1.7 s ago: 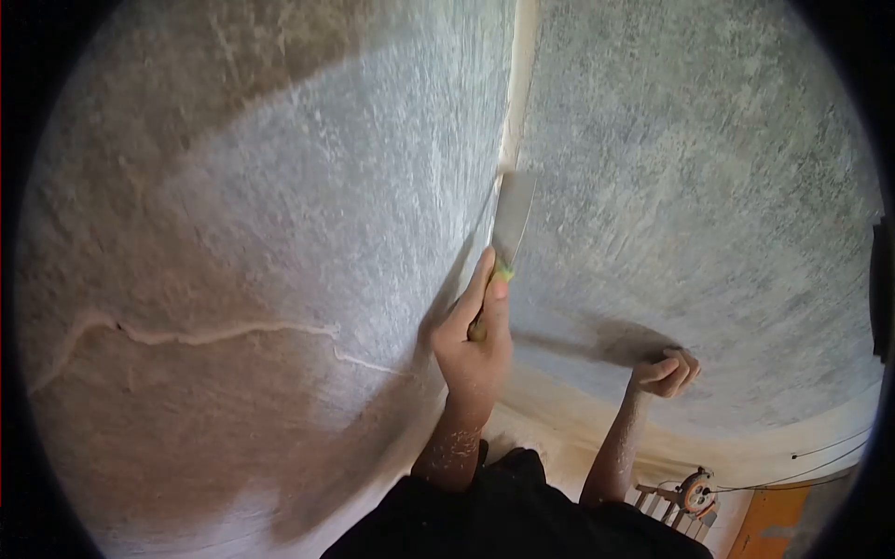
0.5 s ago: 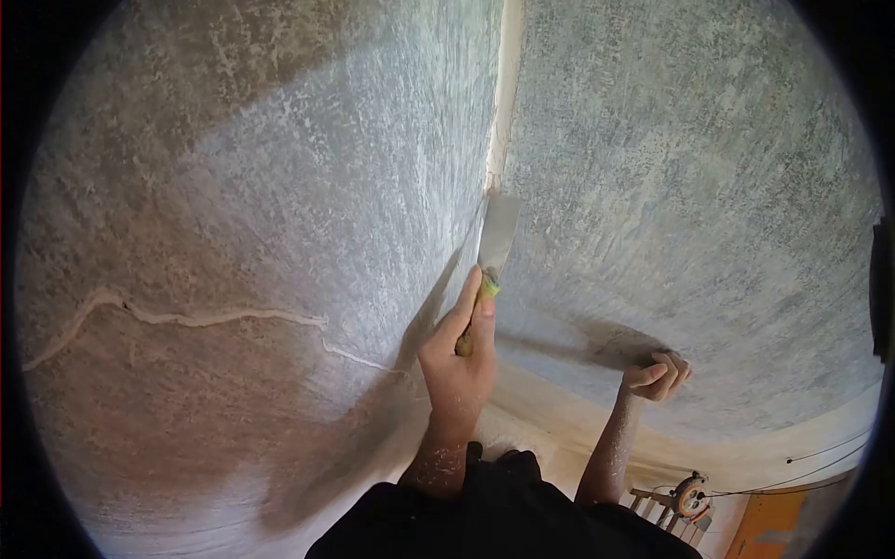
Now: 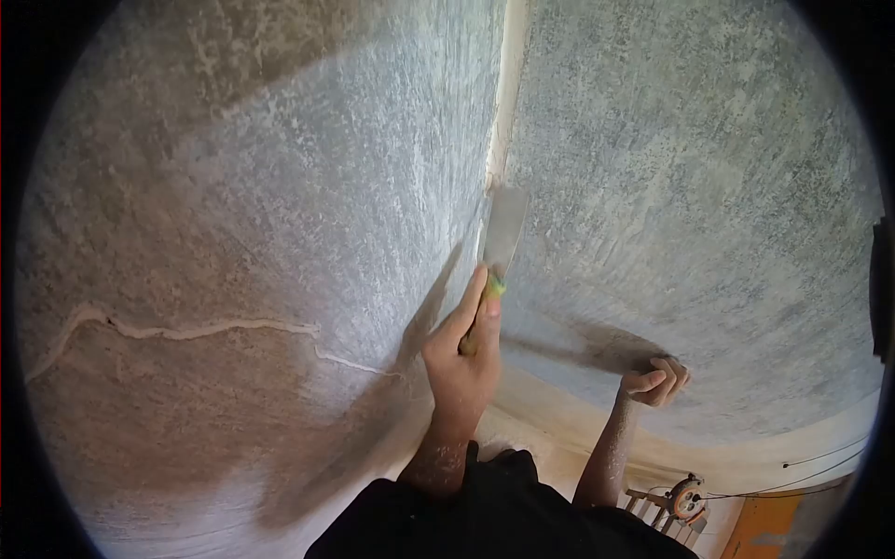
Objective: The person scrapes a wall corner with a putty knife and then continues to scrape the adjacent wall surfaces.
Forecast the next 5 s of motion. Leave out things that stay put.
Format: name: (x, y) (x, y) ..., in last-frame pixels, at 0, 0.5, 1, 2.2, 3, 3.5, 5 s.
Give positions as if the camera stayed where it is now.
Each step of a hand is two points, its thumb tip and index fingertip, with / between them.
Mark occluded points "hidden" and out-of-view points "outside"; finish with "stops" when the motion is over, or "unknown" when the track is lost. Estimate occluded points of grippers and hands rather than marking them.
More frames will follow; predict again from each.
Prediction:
putty knife with green handle: (496, 266) (492, 266) (495, 261) (500, 251) (495, 243) (503, 251) (520, 229)
left hand: (492, 304)/(477, 271) (489, 302)/(473, 270) (496, 292)/(480, 261) (503, 290)/(487, 254) (496, 283)/(484, 250) (499, 285)/(488, 249) (518, 274)/(505, 232)
right hand: (664, 372)/(657, 363) (664, 371)/(656, 362) (662, 369)/(656, 360) (662, 368)/(654, 364) (662, 367)/(652, 363) (662, 366)/(654, 363) (652, 355)/(646, 360)

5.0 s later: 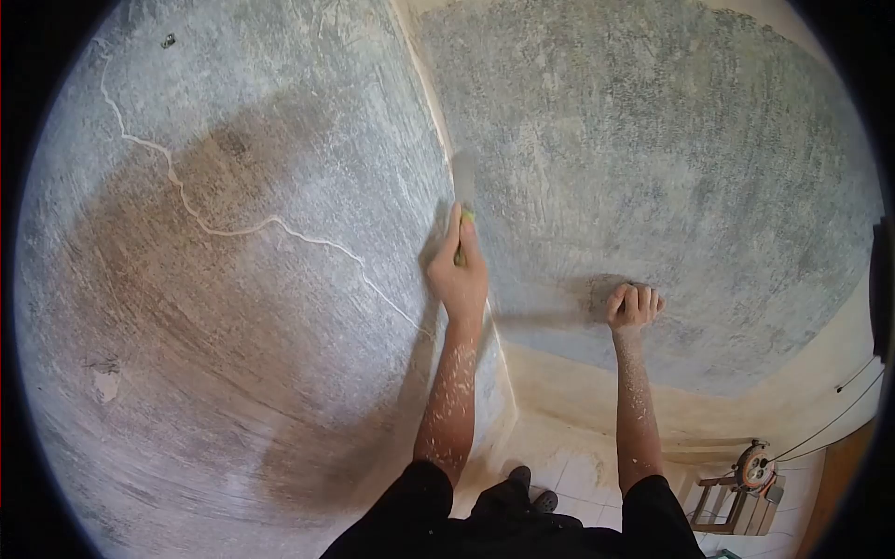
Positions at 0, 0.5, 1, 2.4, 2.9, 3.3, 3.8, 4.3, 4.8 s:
putty knife with green handle: (466, 205) (470, 228) (461, 225) (465, 225) (461, 216) (458, 201) (456, 197) (455, 204) (459, 204)
left hand: (471, 230)/(459, 210) (472, 248)/(460, 233) (459, 246)/(449, 230) (464, 241)/(455, 227) (460, 236)/(449, 221) (459, 229)/(447, 213) (455, 216)/(445, 202) (452, 219)/(442, 206) (456, 217)/(449, 203)

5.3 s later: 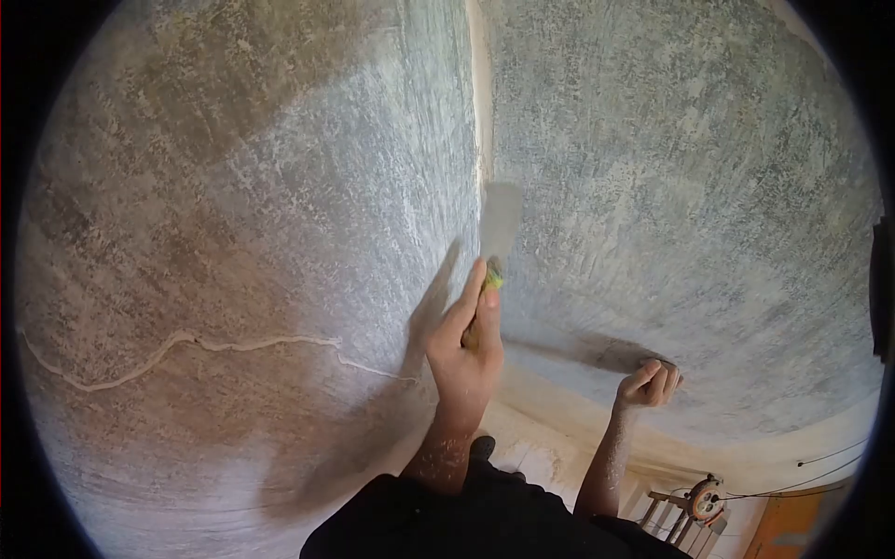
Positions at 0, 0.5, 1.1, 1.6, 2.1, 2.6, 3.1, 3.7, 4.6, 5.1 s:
putty knife with green handle: (494, 261) (487, 249) (484, 244) (487, 266) (487, 258) (492, 254) (495, 252) (494, 255) (490, 263) (492, 274)
left hand: (492, 293)/(477, 264) (481, 286)/(468, 253) (478, 274)/(464, 242) (482, 293)/(467, 263) (486, 290)/(471, 260) (493, 282)/(476, 251) (498, 282)/(479, 252) (498, 274)/(474, 241) (488, 292)/(472, 263) (492, 302)/(476, 276)
right hand: (657, 363)/(644, 371) (656, 361)/(642, 365) (611, 346)/(603, 352) stops

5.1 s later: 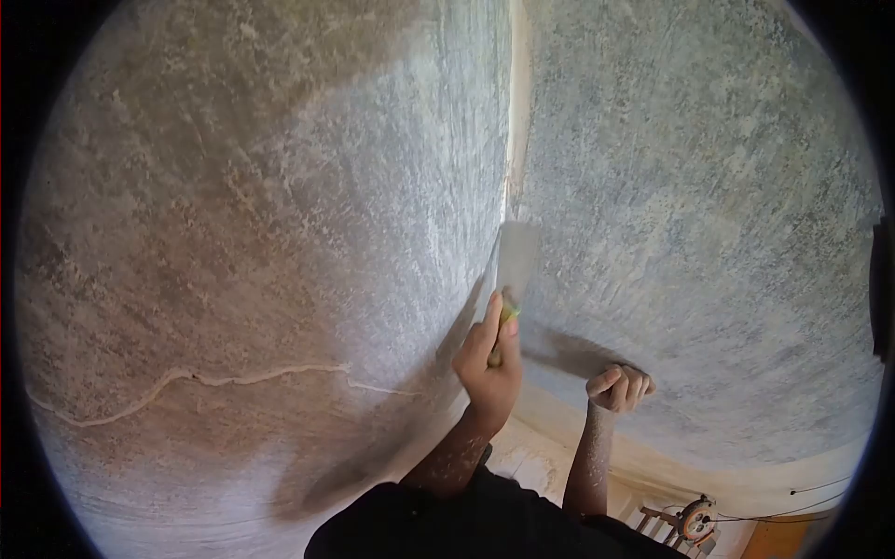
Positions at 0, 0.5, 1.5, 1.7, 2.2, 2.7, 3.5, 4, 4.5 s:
putty knife with green handle: (510, 293) (509, 303) (511, 259) (515, 275) (516, 268) (508, 250) (509, 249) (510, 246) (513, 238)
left hand: (508, 322)/(493, 294) (503, 333)/(490, 301) (500, 302)/(489, 265) (509, 308)/(497, 268) (509, 304)/(496, 264) (503, 284)/(490, 245) (502, 285)/(488, 245) (506, 285)/(494, 245) (508, 280)/(491, 236)

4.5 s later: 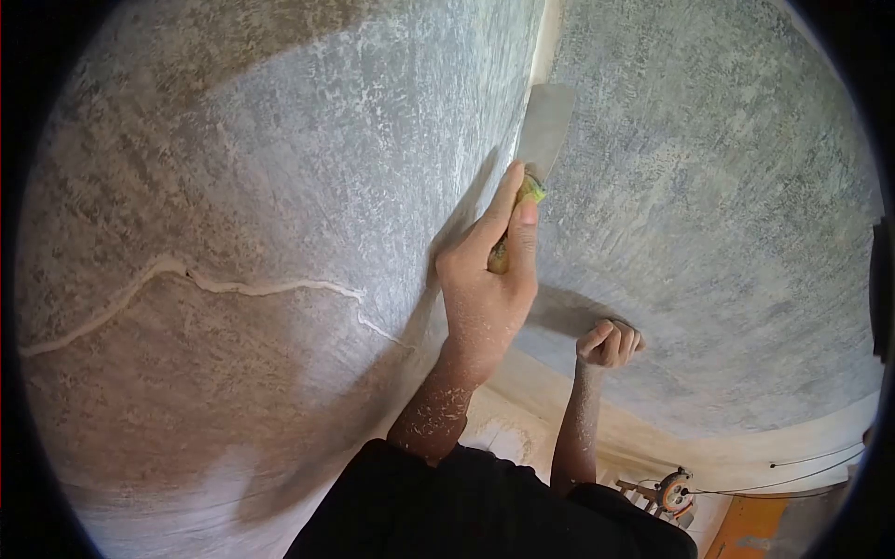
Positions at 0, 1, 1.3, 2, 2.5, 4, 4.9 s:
putty knife with green handle: (533, 172) (536, 161) (537, 163) (536, 184) (544, 159) (549, 162) (547, 168)
left hand: (527, 212)/(510, 170) (534, 196)/(517, 156) (534, 204)/(520, 165) (530, 218)/(513, 179) (536, 203)/(517, 160) (548, 202)/(531, 158) (539, 200)/(527, 157)

